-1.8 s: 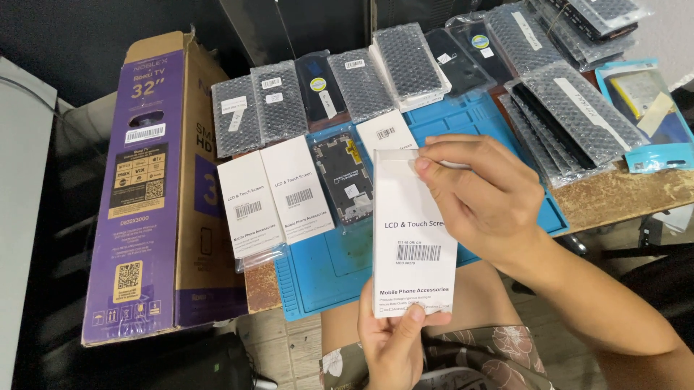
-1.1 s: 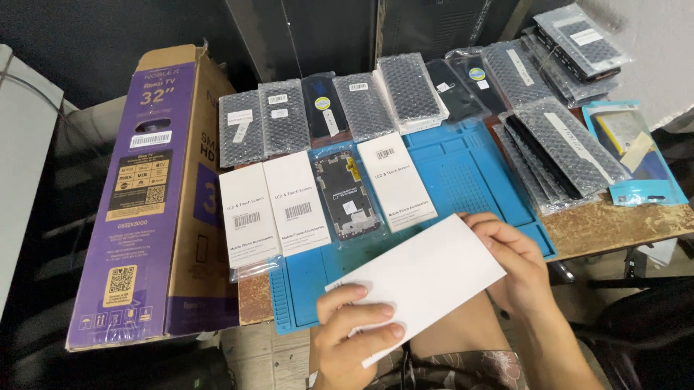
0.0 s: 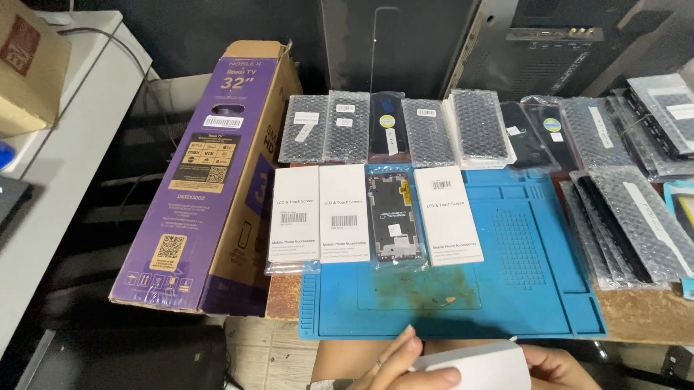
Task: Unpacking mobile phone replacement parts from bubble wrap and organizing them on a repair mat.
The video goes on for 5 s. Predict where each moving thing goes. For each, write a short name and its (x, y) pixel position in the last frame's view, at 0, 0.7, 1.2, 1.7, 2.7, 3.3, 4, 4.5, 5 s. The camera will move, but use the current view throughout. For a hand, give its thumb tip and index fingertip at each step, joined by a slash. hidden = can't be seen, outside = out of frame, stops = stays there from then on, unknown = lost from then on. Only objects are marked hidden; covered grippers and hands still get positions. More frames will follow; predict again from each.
white LCD screen box: (472, 370) (458, 360) (394, 335) (431, 312) (436, 288) stops
bubble wrap sleeve with quality control label: hidden (542, 356) (577, 330) (603, 327) (488, 315) (455, 243) (482, 188) (538, 201) (505, 237)
black phone screen assembly with flex cable: hidden (542, 356) (577, 330) (603, 327) (488, 315) (455, 243) (482, 188) (538, 201) (505, 237)
bubble-wrapped part with barcode sticker: (429, 133) (429, 133) (429, 133) (429, 133) (429, 133) (429, 133) (429, 133) (431, 131) (424, 75)
left hand: outside/(437, 358) (400, 389)/(415, 367) (326, 356)/(328, 339) (388, 338)/(399, 312) (446, 322)/(455, 277) (420, 262)/(395, 227) (457, 232)/(453, 209) (435, 140)/(411, 125) (421, 106)/(416, 95)
right hand: (508, 378)/(482, 359) (555, 352)/(545, 344) (658, 346)/(677, 352) (681, 354)/outside (539, 348)/(513, 314) (567, 251)/(522, 221) (512, 175)/(531, 147) (565, 164)/(564, 146) (503, 192)/(496, 167)

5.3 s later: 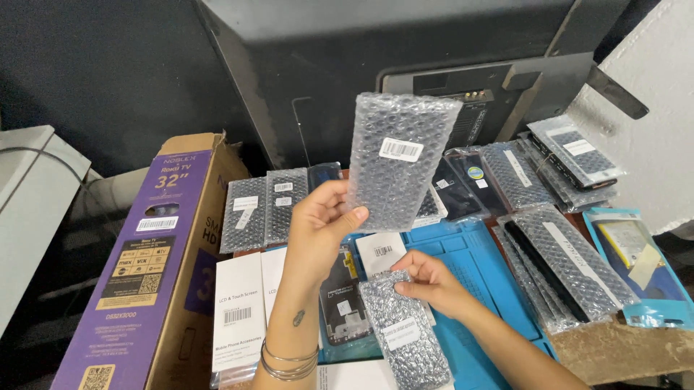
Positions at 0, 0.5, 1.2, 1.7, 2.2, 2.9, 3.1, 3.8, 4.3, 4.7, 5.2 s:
bubble wrap sleeve with quality control label: (403, 331) (403, 329) (405, 330) (423, 337) (417, 346) (433, 244) (430, 244) (422, 253) (392, 252) (349, 197) (341, 199)
black phone screen assembly with flex cable: (403, 331) (403, 329) (405, 330) (423, 337) (417, 346) (433, 244) (430, 244) (426, 252) (493, 212) (489, 206) (492, 213)
bubble-wrapped part with barcode sticker: (398, 163) (390, 159) (350, 145) (351, 184) (366, 190) stops
left hand: (369, 209)/(364, 188) (355, 218)/(350, 193) (336, 192)/(327, 172) (346, 197)/(333, 190) (362, 209)/(347, 195) (413, 260)/(407, 244) (407, 261)/(397, 259) (399, 265)/(404, 248) (355, 266)/(356, 254) (320, 232)/(334, 210) (352, 241)/(341, 203)
right hand: (397, 290)/(393, 270) (395, 285)/(392, 269) (398, 285)/(395, 266) (416, 292)/(411, 272) (405, 307)/(397, 288) (464, 223)/(479, 217) (483, 227)/(486, 223) (460, 243)/(462, 232) (533, 206)/(527, 204) (530, 204)/(526, 194) (533, 203)/(526, 195)

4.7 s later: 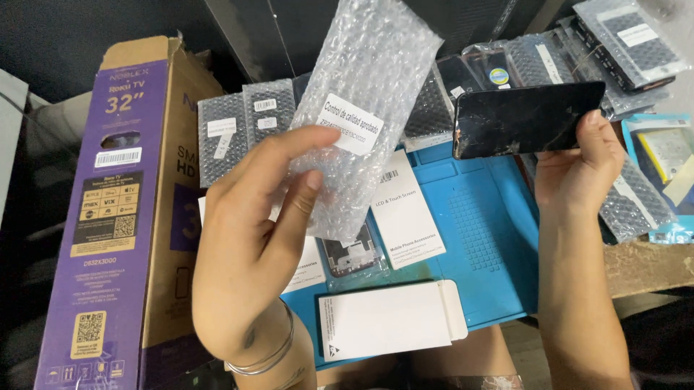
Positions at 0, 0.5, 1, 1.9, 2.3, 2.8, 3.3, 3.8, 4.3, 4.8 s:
bubble wrap sleeve with quality control label: (356, 117) (339, 120) (376, 153) (456, 42) outside (509, 267) (523, 263) (530, 265) (527, 266) (523, 264)
black phone screen assembly with flex cable: (527, 120) (529, 130) (475, 150) (492, 167) (490, 75) (508, 172) (487, 193) stops
left hand: (313, 174)/(333, 139) (358, 179)/(340, 125) (371, 173)/(373, 184) (383, 208)/(382, 173) (401, 155)/(386, 108) (426, 253)/(402, 263) (431, 281)/(414, 271) (439, 293)/(440, 279) (424, 289)/(410, 278) (428, 282)/(407, 275)
right hand: (588, 115)/(580, 103) (590, 114)/(579, 104) (556, 104)/(542, 99) (620, 181)/(621, 171) (621, 161)/outside (625, 169)/outside (612, 172)/(690, 86) (623, 183)/(686, 93) (622, 180)/(684, 92) (620, 178)/(684, 86)

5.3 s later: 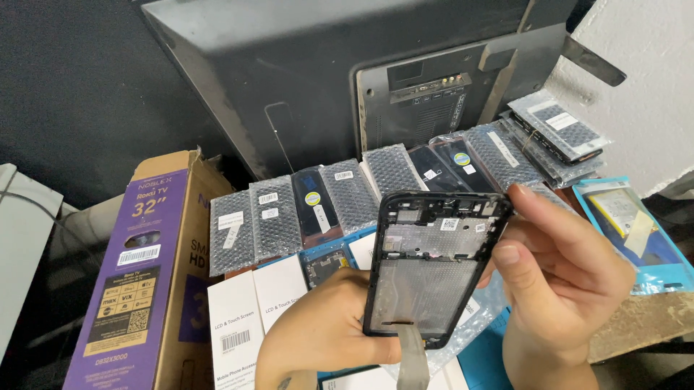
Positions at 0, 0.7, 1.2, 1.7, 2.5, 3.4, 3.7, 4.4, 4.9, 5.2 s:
bubble wrap sleeve with quality control label: (468, 316) (470, 315) (449, 349) (442, 366) (444, 367) (443, 366) (443, 362) (443, 354) (443, 348) (446, 354)
black phone screen assembly with flex cable: (432, 265) (430, 262) (434, 270) (428, 278) (432, 280) (428, 276) (424, 272) (434, 268) (429, 265) (426, 261)
left hand: (396, 346)/(378, 336) (397, 345)/(377, 337) (411, 353)/(401, 336) (417, 361)/(393, 348) (417, 359)/(415, 345) (418, 362)/(409, 342) (418, 362)/(407, 340) (412, 344)/(395, 333) (417, 343)/(411, 320) (427, 345)/(429, 314)
right hand: (504, 248)/(526, 187) (501, 238)/(520, 182) (476, 275)/(528, 205) (467, 282)/(529, 209) (463, 291)/(534, 209) (462, 286)/(523, 203) (458, 279)/(513, 198) (466, 277)/(530, 197) (460, 271)/(520, 195) (459, 266)/(513, 192)

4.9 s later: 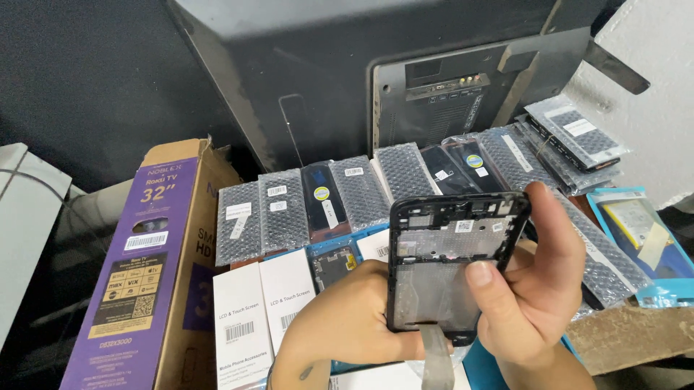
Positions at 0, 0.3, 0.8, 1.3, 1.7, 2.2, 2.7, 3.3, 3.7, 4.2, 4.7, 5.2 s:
bubble wrap sleeve with quality control label: (461, 349) (465, 355) (435, 347) (406, 340) (405, 341) (395, 288) (404, 287) (438, 277) (437, 274) (435, 274) (437, 276) (429, 283)
black phone screen assembly with flex cable: (450, 264) (447, 259) (446, 247) (424, 235) (421, 237) (395, 195) (447, 208) (475, 180) (470, 172) (467, 168) (472, 173) (476, 193)
left hand: (435, 342)/(428, 319) (446, 344)/(447, 313) (436, 359)/(433, 318) (414, 258)/(376, 287) (403, 239)/(361, 277) (387, 221)/(372, 259) (414, 260)/(397, 265) (444, 247)/(427, 247) (445, 242)/(430, 236) (438, 237)/(428, 237) (439, 236)/(430, 238) (439, 250)/(423, 252)
right hand: (482, 272)/(549, 197) (481, 267)/(541, 193) (479, 242)/(525, 167) (449, 216)/(486, 152) (445, 219)/(476, 151) (414, 260)/(444, 154) (485, 197)/(585, 129) (466, 209)/(521, 148) (453, 229)/(483, 164) (453, 230)/(474, 158) (454, 229)/(481, 164) (494, 203)/(494, 192)

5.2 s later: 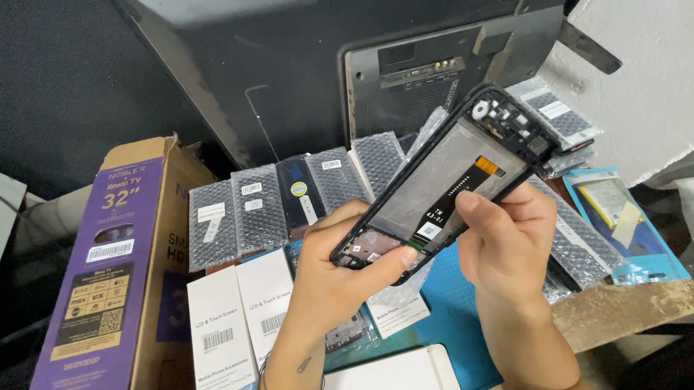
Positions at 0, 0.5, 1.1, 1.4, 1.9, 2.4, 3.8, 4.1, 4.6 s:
bubble wrap sleeve with quality control label: (401, 287) (385, 281) (381, 290) (367, 277) (363, 238) (326, 166) (318, 156) (327, 241) (339, 246)
black phone screen assembly with flex cable: (447, 187) (420, 187) (416, 185) (433, 169) (411, 177) (372, 242) (377, 211) (381, 203) (389, 196)
left hand: (410, 251)/(394, 254) (392, 250)/(379, 252) (390, 252)/(371, 255) (328, 240)/(345, 256) (347, 243)/(324, 267) (310, 227)/(322, 231) (333, 234)/(337, 213) (354, 231)/(350, 236) (370, 228)/(342, 252)
right hand: (466, 197)/(467, 184) (449, 198)/(457, 179) (448, 196)/(450, 170) (473, 176)/(473, 165) (431, 186)/(554, 105) (384, 239)/(374, 212) (383, 221)/(394, 226) (384, 209)/(380, 179) (393, 201)/(391, 163)

